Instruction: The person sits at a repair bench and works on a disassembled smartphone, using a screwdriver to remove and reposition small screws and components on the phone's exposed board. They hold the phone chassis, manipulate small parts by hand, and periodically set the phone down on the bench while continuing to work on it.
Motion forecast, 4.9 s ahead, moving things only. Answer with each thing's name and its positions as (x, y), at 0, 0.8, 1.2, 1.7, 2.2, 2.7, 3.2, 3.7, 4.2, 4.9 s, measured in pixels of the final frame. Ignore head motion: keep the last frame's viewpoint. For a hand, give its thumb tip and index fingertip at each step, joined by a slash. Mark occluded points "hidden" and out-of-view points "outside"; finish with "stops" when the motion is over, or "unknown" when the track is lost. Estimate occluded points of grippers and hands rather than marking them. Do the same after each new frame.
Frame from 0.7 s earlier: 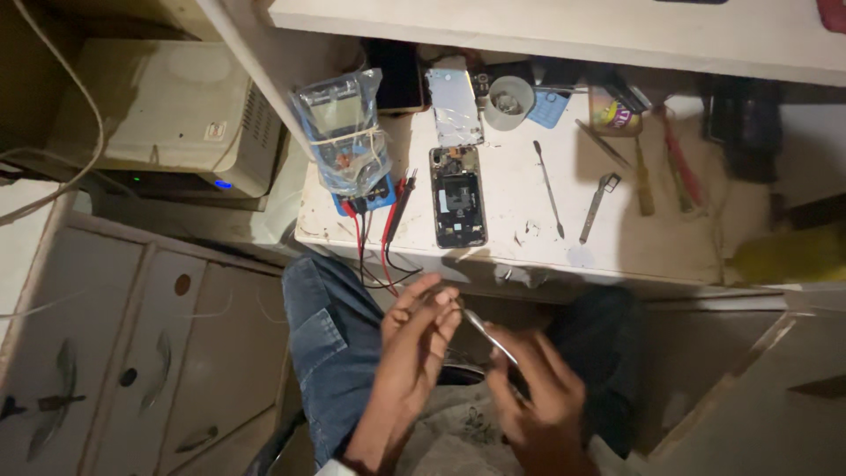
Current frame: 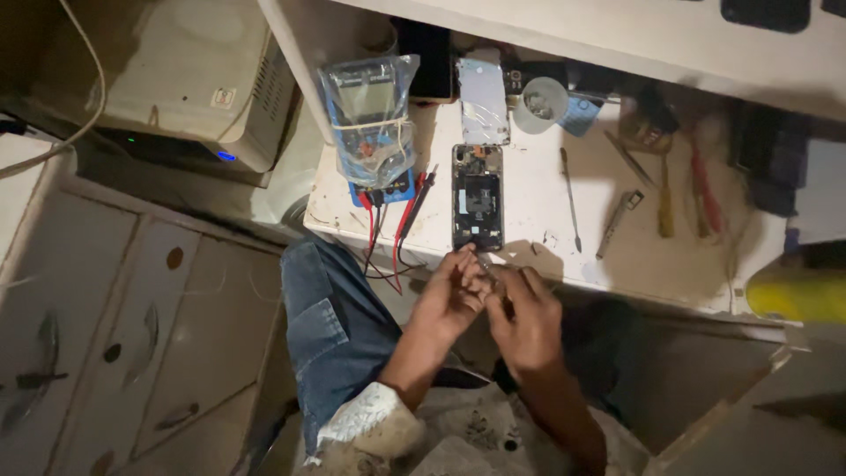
metal tweezers: (488, 271) (471, 251) (468, 252) (477, 252) (471, 249) (471, 247) (469, 243) hidden hidden hidden
left hand: (465, 250)/(468, 250) (456, 242)/(455, 243) (455, 244)/(454, 243) (442, 271)/(454, 264) (442, 270)/(449, 262) (440, 270)/(450, 265) (441, 269)/(448, 264) (457, 256)/(448, 237) (450, 255)/(452, 247) (444, 255)/(450, 243)
right hand: (492, 295)/(491, 268) (472, 268)/(468, 247) (480, 277)/(473, 251) (483, 277)/(480, 252) (479, 272)/(474, 247) (479, 272)/(473, 250) (475, 265)/(470, 243) (467, 226)/(465, 224) (454, 230)/(451, 218) (446, 219)/(456, 209)

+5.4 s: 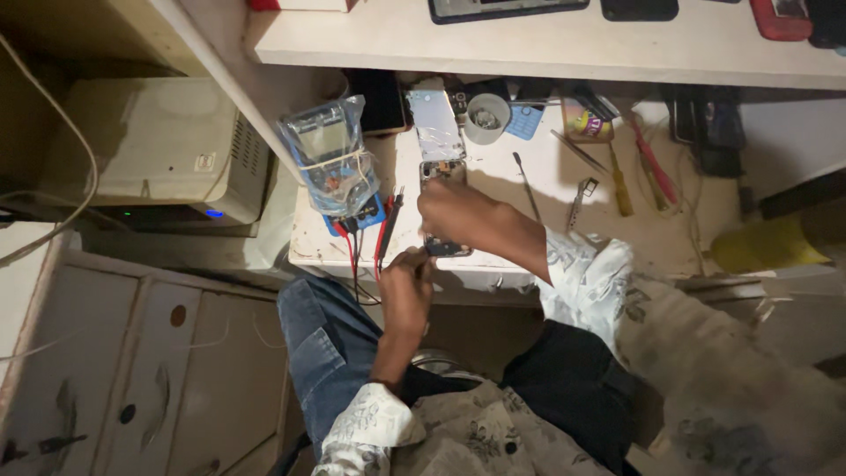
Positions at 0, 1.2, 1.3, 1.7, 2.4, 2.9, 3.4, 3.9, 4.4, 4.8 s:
metal tweezers: hidden hidden hidden hidden hidden hidden hidden (501, 240) (493, 248) (476, 231)
left hand: (430, 261)/(428, 257) (432, 262)/(428, 255) (431, 264)/(428, 258) (431, 264)/(429, 260) (432, 264)/(428, 259) (428, 266)/(423, 264) (432, 259)/(428, 252) (459, 282)/(452, 250) (440, 290)/(445, 258) (439, 290)/(443, 256)
right hand: (429, 229)/(436, 221) (428, 239)/(411, 217) (425, 233)/(417, 225) (425, 233)/(422, 219) (426, 238)/(397, 215) (406, 237)/(401, 227) (421, 223)/(413, 217) (502, 246)/(496, 235) (496, 254)/(485, 243) (490, 242)/(491, 246)

